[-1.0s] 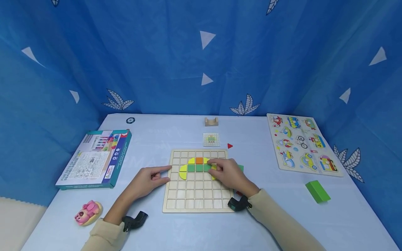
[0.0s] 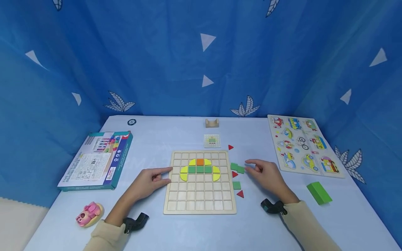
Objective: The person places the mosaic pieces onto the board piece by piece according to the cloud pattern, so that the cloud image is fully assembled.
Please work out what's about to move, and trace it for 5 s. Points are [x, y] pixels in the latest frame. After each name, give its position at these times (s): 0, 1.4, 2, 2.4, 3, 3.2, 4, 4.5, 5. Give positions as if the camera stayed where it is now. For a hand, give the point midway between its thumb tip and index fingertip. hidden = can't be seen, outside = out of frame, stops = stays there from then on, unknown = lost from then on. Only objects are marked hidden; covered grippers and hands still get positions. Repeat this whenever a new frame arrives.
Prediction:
green square tile: [241, 169] [241, 169] [236, 170] [225, 171] [209, 177] stops
right hand: [246, 168] [243, 173] [238, 173] [227, 175] [210, 180] [209, 179] [220, 168] [238, 164] [236, 168]

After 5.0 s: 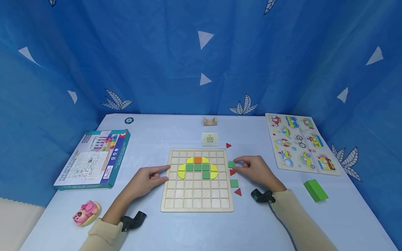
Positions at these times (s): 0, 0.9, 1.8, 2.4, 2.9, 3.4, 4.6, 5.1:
green square tile: [232, 165] [231, 163] [204, 169] [198, 174] stops
right hand: [233, 167] [233, 166] [203, 172] [197, 177] [197, 177] [205, 168] [238, 186] [238, 186]

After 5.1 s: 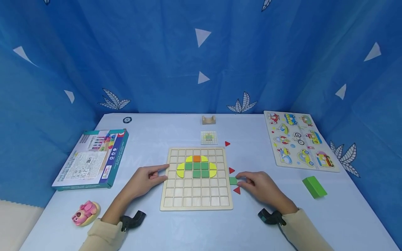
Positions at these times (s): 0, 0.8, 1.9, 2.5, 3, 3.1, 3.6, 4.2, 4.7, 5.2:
green square tile: [234, 181] [235, 179] [193, 175] [188, 173] stops
right hand: [237, 184] [239, 181] [195, 177] [190, 176] [191, 172] [195, 169] [230, 175] [241, 193] [239, 194] [238, 194]

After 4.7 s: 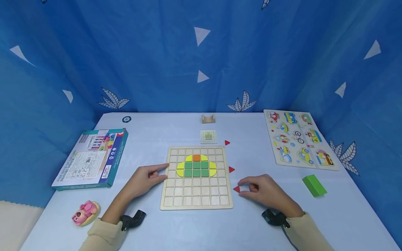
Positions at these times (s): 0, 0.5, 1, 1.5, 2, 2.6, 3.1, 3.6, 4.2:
red triangle tile: [237, 189] [236, 189] [234, 187] [211, 185] [190, 183] stops
right hand: [239, 193] [238, 193] [234, 191] [212, 189] [189, 185] [186, 185] [201, 174] [234, 173] [230, 171]

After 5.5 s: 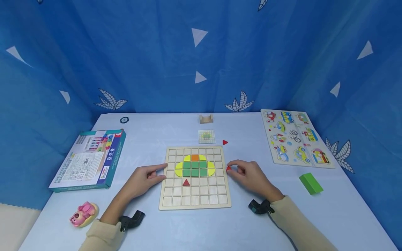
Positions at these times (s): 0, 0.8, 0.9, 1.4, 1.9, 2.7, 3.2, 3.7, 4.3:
red triangle tile: [229, 169] [199, 180] [197, 180] stops
right hand: [227, 172] [195, 183] [193, 183] [192, 184] [193, 183] [225, 138] [224, 141] stops

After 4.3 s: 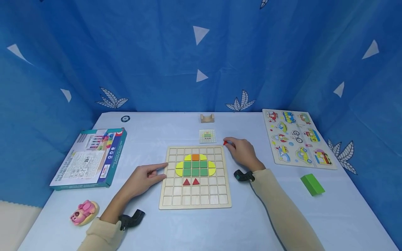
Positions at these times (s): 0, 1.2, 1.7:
red triangle tile: [225, 142] [209, 175] [205, 181]
right hand: [225, 143] [206, 178] [201, 183]

